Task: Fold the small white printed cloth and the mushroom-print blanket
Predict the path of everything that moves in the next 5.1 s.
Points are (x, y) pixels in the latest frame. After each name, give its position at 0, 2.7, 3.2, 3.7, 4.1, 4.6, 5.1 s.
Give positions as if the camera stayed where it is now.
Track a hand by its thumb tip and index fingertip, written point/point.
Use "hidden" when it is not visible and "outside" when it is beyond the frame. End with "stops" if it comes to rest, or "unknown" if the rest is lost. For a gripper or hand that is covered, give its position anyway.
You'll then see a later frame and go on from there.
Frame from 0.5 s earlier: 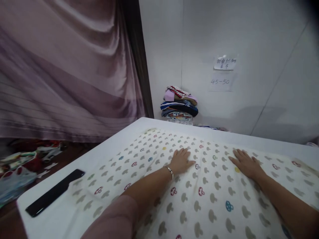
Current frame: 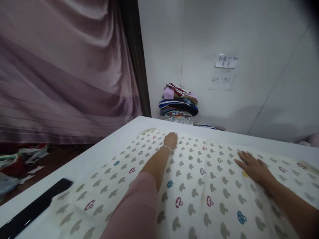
white mushroom-print blanket: (199, 189) (198, 185) (195, 183) stops
left hand: (177, 138)/(178, 136) (159, 129)/(160, 125) (155, 133)/(152, 130) (163, 132)/(159, 128) (162, 149)/(163, 143) (170, 168)/(170, 156) (166, 167)/(170, 156)

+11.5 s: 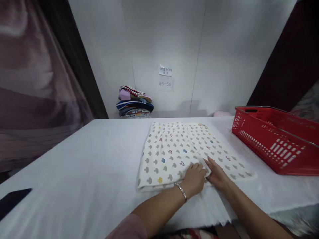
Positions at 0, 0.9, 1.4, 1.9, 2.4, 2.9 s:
white mushroom-print blanket: (184, 151) (195, 147) (192, 147) (192, 148) (192, 149) (187, 150)
left hand: (206, 178)/(208, 174) (163, 176)/(172, 167) (166, 179)/(168, 172) (165, 181)/(167, 181) (164, 182)/(164, 178) (141, 174)/(141, 175)
right hand: (206, 157)/(199, 159) (240, 141)/(242, 141) (248, 162)/(252, 164) (249, 170)/(254, 172) (251, 171)/(253, 172) (238, 177)/(241, 178)

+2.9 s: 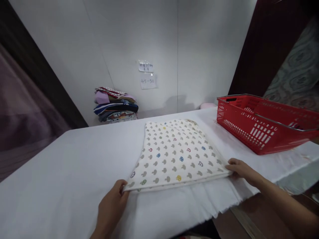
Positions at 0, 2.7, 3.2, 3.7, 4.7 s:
white mushroom-print blanket: (174, 149) (154, 158) (159, 149) (145, 129) (158, 144)
left hand: (126, 187)/(127, 187) (171, 204)/(179, 206) (95, 181)/(109, 174) (104, 97)/(102, 98) (119, 176)/(121, 175)
right hand: (225, 167)/(228, 167) (194, 133)/(196, 132) (212, 134)/(208, 133) (187, 91)/(188, 93) (200, 155)/(200, 151)

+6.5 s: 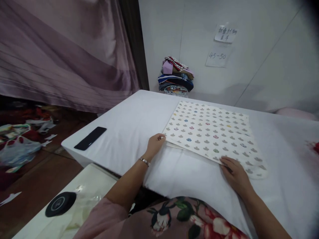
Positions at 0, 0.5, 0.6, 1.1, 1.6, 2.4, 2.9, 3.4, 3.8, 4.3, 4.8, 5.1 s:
white mushroom-print blanket: (210, 129) (207, 127) (207, 128) (205, 127) stops
right hand: (222, 166)/(220, 160) (237, 170)/(233, 165) (249, 172)/(245, 168) (261, 164)/(264, 163) (266, 161)/(270, 160) (263, 161)/(267, 158) (266, 157)/(272, 161) (262, 164)/(266, 166) (260, 163)/(265, 168) (259, 162)/(263, 167) (258, 164)/(262, 165) (261, 163)/(267, 164)

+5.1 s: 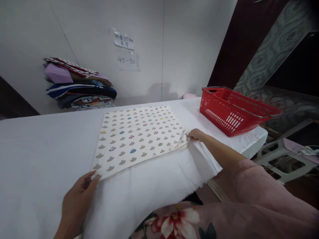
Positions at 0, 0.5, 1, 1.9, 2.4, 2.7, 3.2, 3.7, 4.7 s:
right hand: (187, 136)/(189, 135) (187, 138)/(188, 138) (187, 139)/(189, 139) (190, 137)/(191, 136) (188, 130)/(186, 125) (185, 135)/(185, 134) (186, 140)/(188, 140) (189, 137)/(189, 136) (194, 135)/(196, 137)

